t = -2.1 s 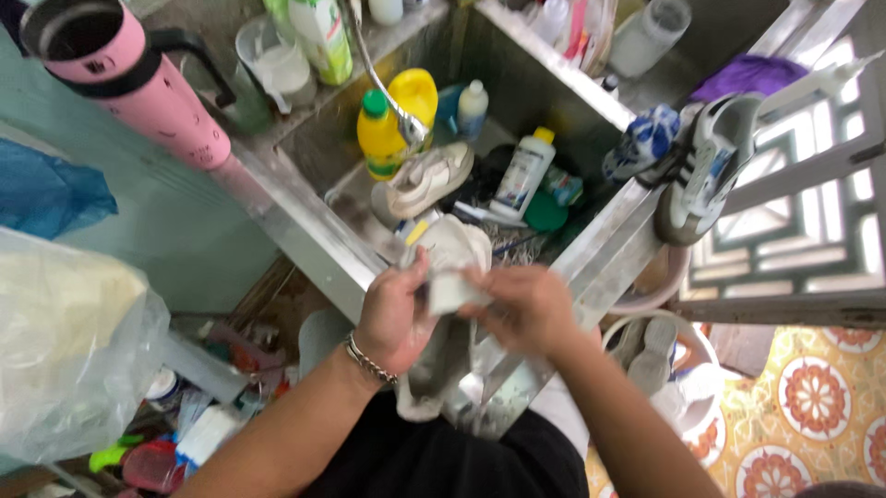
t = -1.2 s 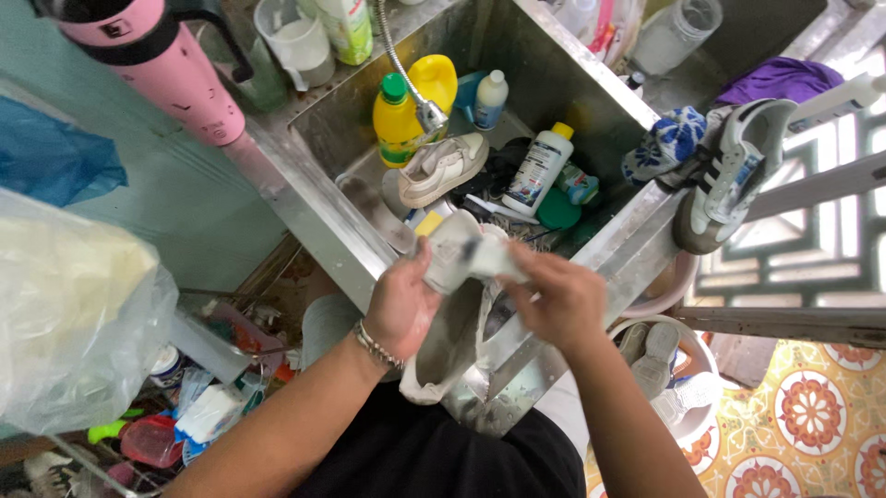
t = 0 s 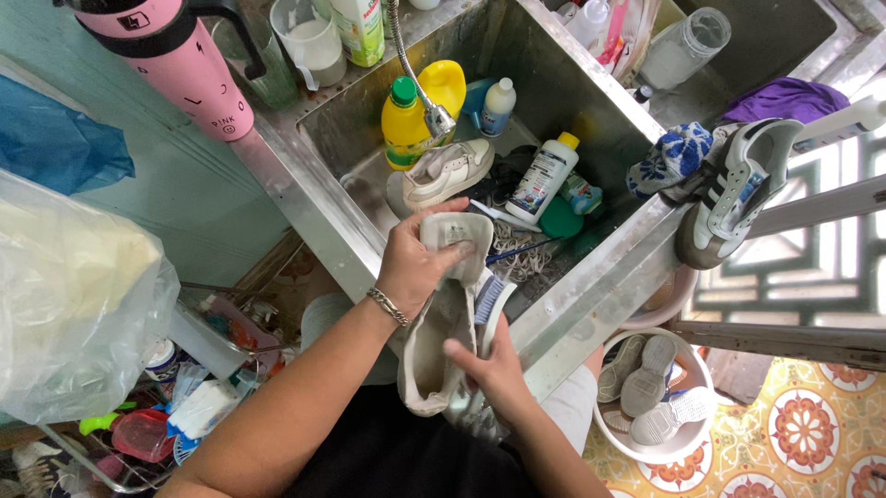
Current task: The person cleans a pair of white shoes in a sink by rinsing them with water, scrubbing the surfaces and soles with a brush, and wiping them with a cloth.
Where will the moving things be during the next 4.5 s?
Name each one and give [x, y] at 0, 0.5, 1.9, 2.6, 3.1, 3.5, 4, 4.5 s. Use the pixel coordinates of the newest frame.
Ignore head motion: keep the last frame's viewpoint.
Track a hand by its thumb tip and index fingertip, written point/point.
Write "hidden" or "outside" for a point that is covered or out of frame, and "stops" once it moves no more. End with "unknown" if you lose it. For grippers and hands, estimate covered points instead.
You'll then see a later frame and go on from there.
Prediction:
white and grey sneaker: [443, 313] [460, 350] [453, 311] [434, 166] [463, 170] [407, 193] [354, 267] [358, 288]
white scrub brush with blue bristles: [491, 307] [485, 284] [514, 301] [548, 276] [513, 284] [483, 272] [500, 274] [521, 278]
left hand: [473, 249]/[471, 206] [490, 289]/[502, 263] [412, 246]/[398, 216] [412, 205]/[418, 194] [443, 224]/[433, 144] [394, 195]/[404, 195] [372, 290]/[334, 268] [402, 315]/[396, 272]
right hand: [453, 350]/[476, 311] [488, 316]/[496, 265] [494, 341]/[494, 304] [532, 288]/[525, 294] [499, 305]/[517, 271] [487, 304]/[494, 271] [458, 289]/[459, 290] [523, 313]/[529, 263]

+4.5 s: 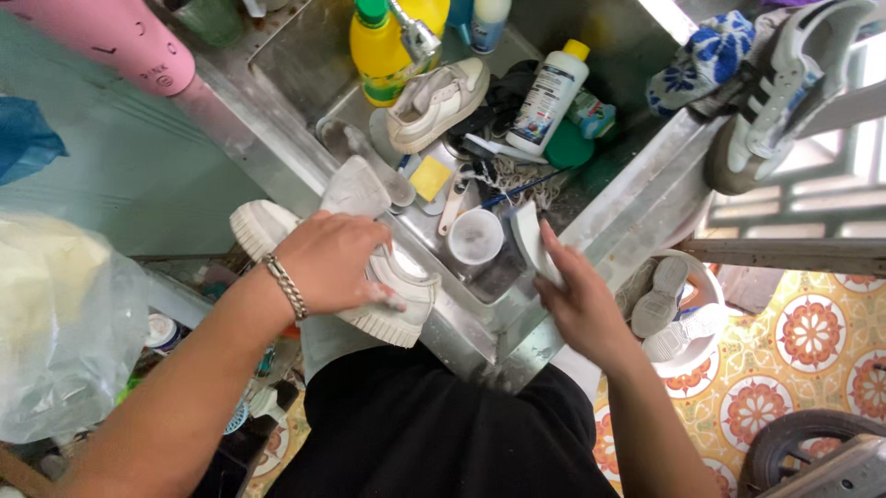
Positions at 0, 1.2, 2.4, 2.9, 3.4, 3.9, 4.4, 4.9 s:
white and grey sneaker: [346, 274] [455, 311] [440, 308] [443, 310] [442, 308] [435, 305] [430, 312] [446, 277]
white scrub brush with blue bristles: [532, 242] [545, 261] [520, 278] [558, 265] [520, 287] [502, 291] [539, 268] [567, 245]
left hand: [399, 300]/[388, 250] [508, 302]/[521, 261] [505, 308]/[519, 277] [505, 308]/[511, 257] [506, 313]/[519, 263] [504, 313]/[514, 266] [507, 313]/[514, 265] [467, 329]/[457, 335]
right hand: [536, 282]/[541, 225] [537, 296]/[548, 254] [540, 297]/[529, 261] [550, 298]/[548, 258] [533, 311]/[522, 275] [539, 305]/[523, 271] [546, 295]/[542, 255] [554, 274]/[555, 256]

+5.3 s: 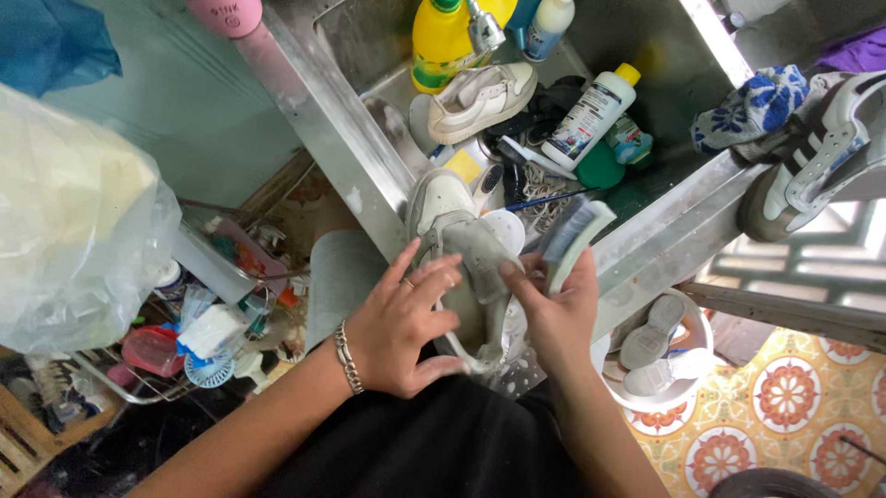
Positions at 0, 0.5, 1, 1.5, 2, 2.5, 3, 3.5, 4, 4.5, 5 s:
white and grey sneaker: [464, 270] [464, 271] [471, 281] [465, 235] [426, 179] [364, 91] [334, 92] [373, 91] [373, 100] stops
white scrub brush with blue bristles: [573, 242] [542, 281] [535, 262] [555, 265] [504, 160] [472, 105] hidden hidden hidden hidden hidden
clear plastic measuring cup: outside outside outside outside outside outside outside [500, 54] [460, 130] [444, 129] [424, 126]
left hand: [457, 369]/[441, 337] [452, 309]/[460, 295] [475, 345]/[456, 319] [459, 292]/[421, 248] [407, 223]/[401, 180] [376, 155]/[353, 98] [367, 146]/[323, 105] [340, 139]/[343, 116] [338, 142]/[356, 110] stops
right hand: [507, 267]/[540, 245] [483, 305]/[515, 290] [511, 297]/[522, 272] [505, 271]/[500, 275] [482, 184]/[485, 192] [475, 125]/[490, 85] outside [515, 107]/[544, 42] [468, 188]/[503, 96] [451, 186]/[492, 95] [437, 185]/[473, 104]

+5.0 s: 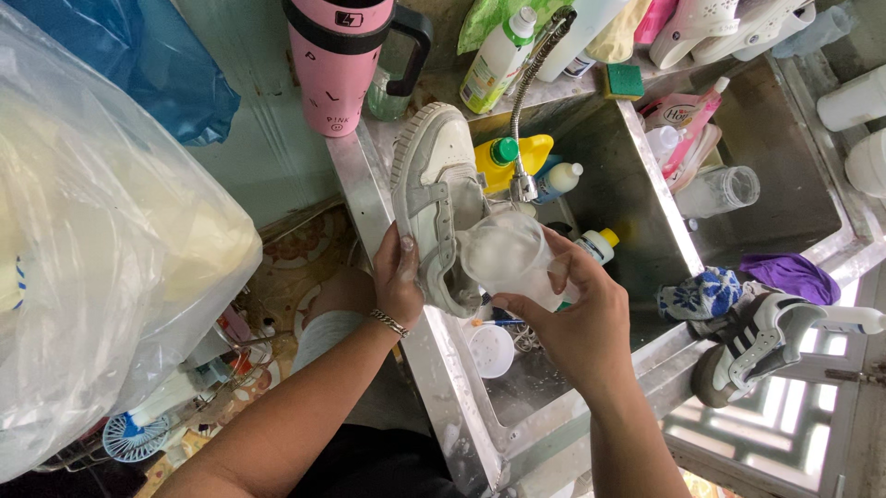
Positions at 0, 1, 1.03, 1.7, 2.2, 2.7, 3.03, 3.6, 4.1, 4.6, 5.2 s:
white and grey sneaker: [440, 208] [444, 199] [444, 199] [439, 189] [444, 188] [451, 193] [453, 193] [457, 203] [451, 208] [437, 201] [470, 230]
clear plastic measuring cup: [509, 259] [523, 282] [523, 282] [518, 308] [511, 302] [518, 266] [519, 267] [526, 246] [567, 206] [480, 77] [485, 68]
left hand: [406, 236]/[420, 209] [408, 232]/[421, 211] [408, 232]/[420, 212] [407, 230]/[417, 209] [412, 227]/[423, 208] [420, 225]/[424, 203] [424, 227]/[427, 207] [426, 231]/[439, 218] [420, 236]/[434, 225] [403, 231]/[411, 209] [457, 209]/[471, 195]
right hand: [497, 301]/[540, 247] [520, 321]/[554, 264] [520, 322]/[554, 265] [521, 348]/[562, 336] [515, 346]/[570, 340] [516, 315]/[549, 262] [519, 310]/[564, 297] [516, 286]/[575, 285] [554, 241]/[591, 195] [492, 112]/[505, 91] [545, 260]/[529, 232]

